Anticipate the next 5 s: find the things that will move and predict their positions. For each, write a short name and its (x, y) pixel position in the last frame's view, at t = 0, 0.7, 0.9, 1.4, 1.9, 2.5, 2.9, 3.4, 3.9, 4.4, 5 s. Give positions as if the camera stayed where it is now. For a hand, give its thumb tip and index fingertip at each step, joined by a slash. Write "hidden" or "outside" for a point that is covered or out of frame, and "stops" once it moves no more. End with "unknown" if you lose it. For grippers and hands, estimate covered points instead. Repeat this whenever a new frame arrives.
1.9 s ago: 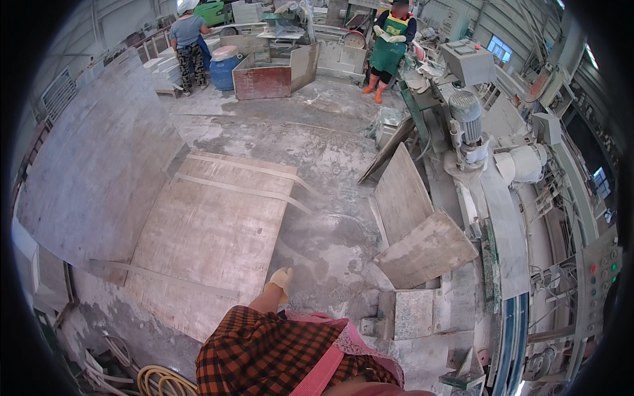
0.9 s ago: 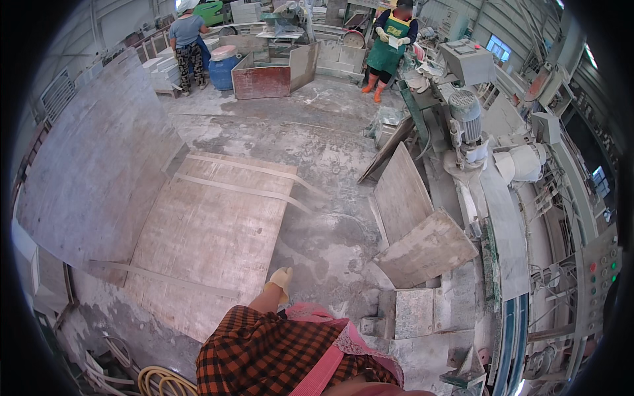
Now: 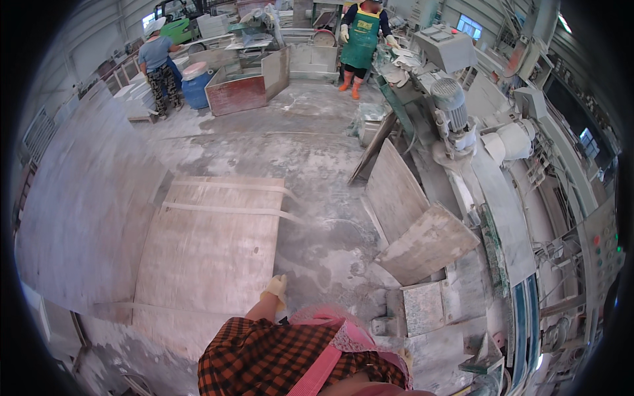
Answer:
bunch of worn plywood boards: (429, 245) (429, 245) (429, 245) (429, 245) (429, 245) (429, 245) (429, 245) (429, 245) (428, 248) (423, 257) (433, 250)
left hand: (285, 275)/(283, 280) (310, 240)/(307, 247) (326, 230)/(324, 237) (353, 214)/(347, 222) (379, 196)/(371, 202) (386, 201)/(378, 204) (425, 212)/(419, 219) (459, 218)/(464, 211) (438, 233)/(438, 230) (430, 244)/(434, 242) (441, 236)/(446, 235)
right hand: (401, 349)/(397, 352) (415, 314)/(413, 316) (427, 292)/(424, 295) (433, 285)/(431, 288) (437, 273)/(434, 278) (429, 316)/(421, 321) (425, 352)/(417, 348) (462, 358)/(458, 357) (496, 306)/(489, 308) (484, 298)/(477, 300) (474, 306)/(467, 307)

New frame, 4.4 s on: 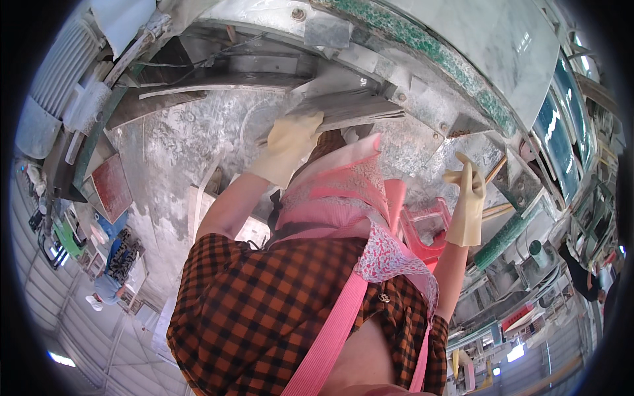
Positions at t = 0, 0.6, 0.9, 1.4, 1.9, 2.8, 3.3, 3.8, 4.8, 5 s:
bunch of worn plywood boards: (335, 112) (336, 93) (338, 89) (339, 97) (338, 81) (327, 85) stops
grey marble tile: (530, 81) (530, 81) (530, 81) (530, 81) (530, 81) (530, 81) (530, 81) (530, 81) (560, 93) (560, 97)
left hand: (317, 132)/(319, 114) (317, 102)/(323, 84) (333, 95)/(335, 71) (341, 106)/(338, 88) (341, 88)/(339, 66) (275, 178)/(276, 175) (297, 160)/(301, 160) (320, 184)/(319, 179) (341, 215)/(340, 209) (343, 217)/(343, 210)
right hand: (469, 165)/(459, 157) (459, 168)/(449, 163) (456, 161)/(446, 156) (454, 180)/(445, 174) (464, 187)/(456, 180) (444, 289)/(440, 279) (509, 240)/(503, 230) (553, 106)/(558, 98) (543, 60)/(544, 43) (543, 63)/(540, 45)

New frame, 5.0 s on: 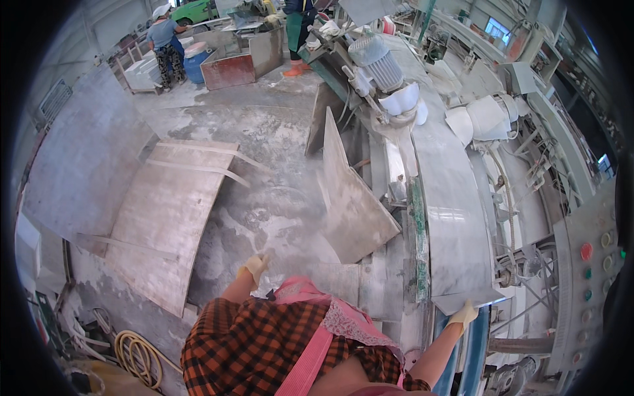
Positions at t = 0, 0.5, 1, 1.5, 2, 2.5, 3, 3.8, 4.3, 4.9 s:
grey marble tile: (469, 300) (469, 326) (470, 327) (474, 329) (481, 320) (476, 326) (476, 328) (473, 332) (470, 337) (478, 324)
left hand: (271, 256)/(268, 261) (286, 250)/(282, 251) (278, 254)/(275, 253) (278, 255)/(276, 260) (277, 254)/(278, 260) (279, 252)/(279, 258) (281, 250)/(281, 256) (281, 250)/(281, 256) (280, 251)/(280, 256) (432, 249)/(438, 235)
right hand: (470, 299)/(475, 295) (468, 332)/(479, 324) (470, 334)/(481, 326) (472, 332)/(482, 325) (469, 332)/(476, 329) (470, 333)/(477, 331) (470, 333)/(477, 332) (469, 337)/(478, 335) (467, 343)/(479, 336) (461, 339)/(467, 334)

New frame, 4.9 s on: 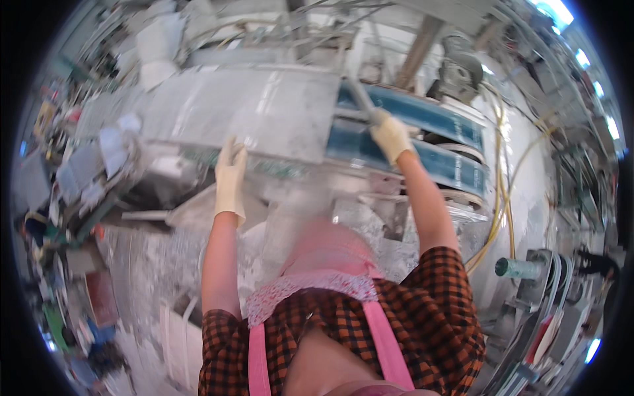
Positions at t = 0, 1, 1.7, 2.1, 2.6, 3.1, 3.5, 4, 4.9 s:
grey marble tile: (363, 101) (363, 94) (335, 88) (333, 86) (336, 90) (335, 87) (335, 84) (353, 102) (358, 108)
grey marble tile: (312, 116) (315, 88) (340, 86) (338, 84) (341, 89) hidden hidden hidden hidden
grey marble tile: (274, 113) (274, 113) (274, 113) (272, 111) (309, 100) (333, 87) (333, 84) (347, 102) (348, 108)
grey marble tile: (238, 109) (238, 109) (238, 109) (238, 109) (238, 109) (258, 108) (246, 103) (341, 106) (345, 101)
left hand: (245, 154)/(235, 141) (308, 104)/(304, 96) (306, 99)/(287, 82) (289, 104)/(279, 88) (305, 88)/(306, 88) (270, 104)/(249, 91) (262, 93)/(253, 86) (330, 99)/(336, 102) (248, 90)/(241, 88)
right hand: (375, 124)/(373, 114) (373, 126)/(370, 120) (328, 139)/(334, 112) (328, 132)/(334, 112) (333, 110)/(341, 106) (333, 116)/(345, 98) (335, 116)/(344, 100) (355, 116)/(364, 99) (361, 115)/(371, 98)

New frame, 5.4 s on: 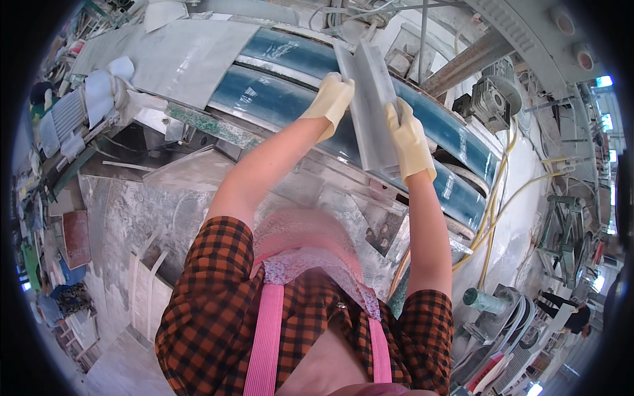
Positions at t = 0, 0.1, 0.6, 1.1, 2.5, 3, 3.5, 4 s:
grey marble tile: (353, 107) (363, 108) (376, 106) (371, 109) (365, 149) (368, 147) (329, 156) (195, 313)
left hand: (351, 79)/(352, 88) (359, 75)/(365, 89) (368, 65)/(368, 89) (397, 138)/(391, 159) (323, 137)/(324, 92) (323, 141)/(330, 118) (294, 148)/(284, 133) (182, 320)/(186, 305)
right hand: (387, 106)/(401, 98) (388, 106)/(400, 98) (392, 108)/(403, 100) (396, 104)/(405, 99) (401, 185)/(429, 161) (404, 189)/(419, 170) (413, 158)/(401, 155) (233, 256)/(240, 243)

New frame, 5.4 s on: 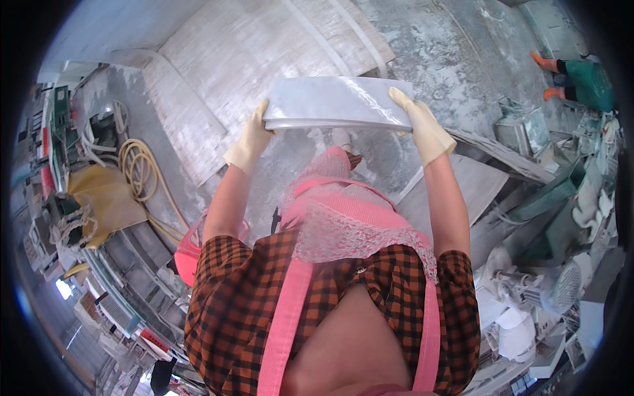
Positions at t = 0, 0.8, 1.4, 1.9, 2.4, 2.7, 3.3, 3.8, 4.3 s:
grey marble tile: (339, 102) (394, 35) outside outside outside outside stops
left hand: (276, 123)/(267, 98) (362, 79)/(344, 66) (348, 0)/(350, 8) outside outside outside outside outside (424, 40)/(429, 49)
right hand: (393, 89)/(388, 104) outside/(420, 12) outside outside outside outside outside outside outside

